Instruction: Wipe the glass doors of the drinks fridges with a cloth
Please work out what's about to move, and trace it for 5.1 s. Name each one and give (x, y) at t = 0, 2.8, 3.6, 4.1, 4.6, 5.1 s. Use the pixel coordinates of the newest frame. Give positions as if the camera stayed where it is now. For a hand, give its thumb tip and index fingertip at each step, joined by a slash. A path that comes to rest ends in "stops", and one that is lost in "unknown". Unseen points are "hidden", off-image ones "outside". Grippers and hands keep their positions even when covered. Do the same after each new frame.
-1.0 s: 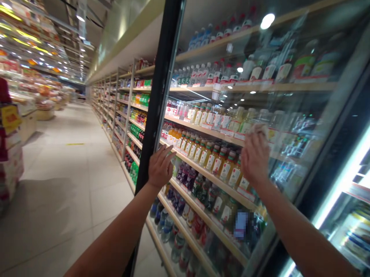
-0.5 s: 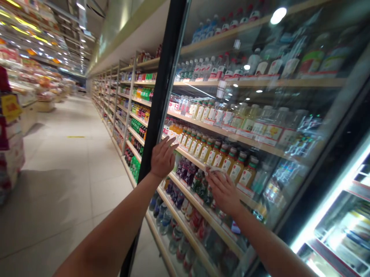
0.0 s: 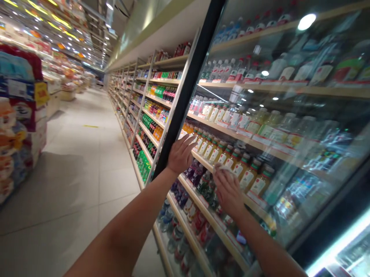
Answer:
crumpled whitish cloth: (223, 172) (257, 173) (300, 116) (238, 123) (226, 115) (230, 115)
right hand: (222, 183)/(217, 171) (259, 184)/(257, 170) (273, 135)/(276, 119) (244, 140)/(234, 127) (221, 133)/(218, 119) (235, 133)/(225, 120)

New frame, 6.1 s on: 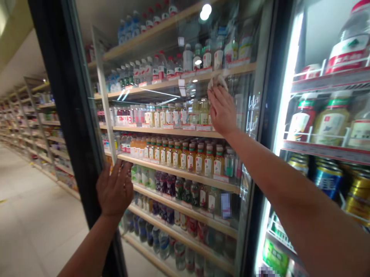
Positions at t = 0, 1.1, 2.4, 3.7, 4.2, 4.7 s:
crumpled whitish cloth: (217, 84) (188, 146) (212, 148) (150, 155) (149, 159) (141, 137)
left hand: (129, 178)/(129, 164) (128, 146)/(117, 127) (138, 141)/(130, 125) (146, 162)/(153, 151) (157, 169)/(149, 157) (153, 155)/(149, 140)
right hand: (211, 106)/(205, 93) (189, 169)/(176, 160) (210, 164)/(203, 155) (175, 147)/(167, 131) stops

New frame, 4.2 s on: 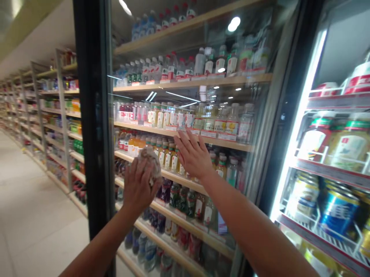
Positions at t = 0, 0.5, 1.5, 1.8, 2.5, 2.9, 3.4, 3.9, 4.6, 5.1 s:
crumpled whitish cloth: (150, 163) (144, 138) (164, 148) (141, 128) (142, 90) (162, 104) (193, 112) (163, 90) (174, 130) (145, 108)
left hand: (157, 175)/(150, 161) (154, 159)/(153, 142) (156, 159)/(163, 145) (150, 150)/(150, 131) (155, 120)/(157, 100) (164, 128)/(171, 110) (186, 130)/(197, 114) (170, 118)/(176, 102) (162, 144)/(174, 135) (149, 134)/(157, 120)
right hand: (179, 153)/(174, 136) (180, 152)/(175, 135) (180, 153)/(175, 136) (179, 153)/(174, 137) (183, 155)/(178, 144) (201, 141)/(198, 126) (211, 138)/(210, 121) (212, 141)/(212, 122) unknown

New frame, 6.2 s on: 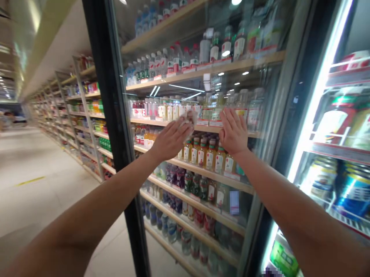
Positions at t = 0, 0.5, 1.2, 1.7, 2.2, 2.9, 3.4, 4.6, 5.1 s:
crumpled whitish cloth: (188, 122) (172, 105) (159, 99) (166, 97) (189, 110) (201, 87) (183, 96) (208, 94) (246, 73)
left hand: (183, 137)/(192, 124) (179, 131)/(179, 115) unknown
right hand: (223, 128)/(220, 112) (223, 129)/(219, 111) (163, 124)/(153, 108) (173, 118)/(163, 104) (199, 122)/(192, 116) (203, 109)/(199, 93) (195, 111)/(182, 100) (220, 111)/(209, 100) (231, 98)/(226, 80)

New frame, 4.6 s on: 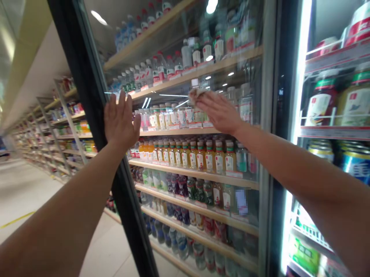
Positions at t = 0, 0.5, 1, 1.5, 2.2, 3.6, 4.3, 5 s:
crumpled whitish cloth: (197, 96) (231, 71) (187, 58) (185, 117) (231, 102) (203, 144) (221, 145) (167, 163)
left hand: (142, 115)/(130, 95) (141, 115)/(130, 94) (140, 115)/(130, 94) (136, 116)/(131, 99) (136, 123)/(131, 110) (149, 168)/(147, 157) stops
right hand: (211, 111)/(199, 102) (220, 97)/(212, 80) (183, 87)/(176, 81) (203, 132)/(187, 122) (225, 129)/(217, 114) (210, 163)/(199, 153) (227, 162)/(215, 154) (180, 171)/(167, 165)

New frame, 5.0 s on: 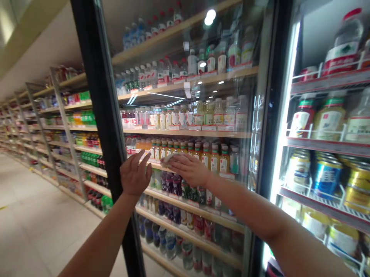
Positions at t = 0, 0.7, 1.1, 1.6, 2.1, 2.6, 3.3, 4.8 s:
crumpled whitish cloth: (168, 160) (151, 130) (140, 94) (170, 75) (167, 96) (209, 74) (217, 126) (171, 144)
left hand: (150, 164)/(149, 153) (147, 164)/(148, 151) (146, 164)/(148, 151) (147, 164)/(148, 151) (154, 118)/(147, 99) (155, 118)/(147, 101) (156, 118)/(148, 101) (150, 119)/(148, 104)
right hand: (180, 169)/(168, 163) (163, 138)/(150, 129) (152, 110)/(138, 97) (174, 101)/(161, 87) (176, 115)/(163, 103) (216, 94)/(205, 83) (227, 140)/(215, 131) (185, 152)/(169, 149)

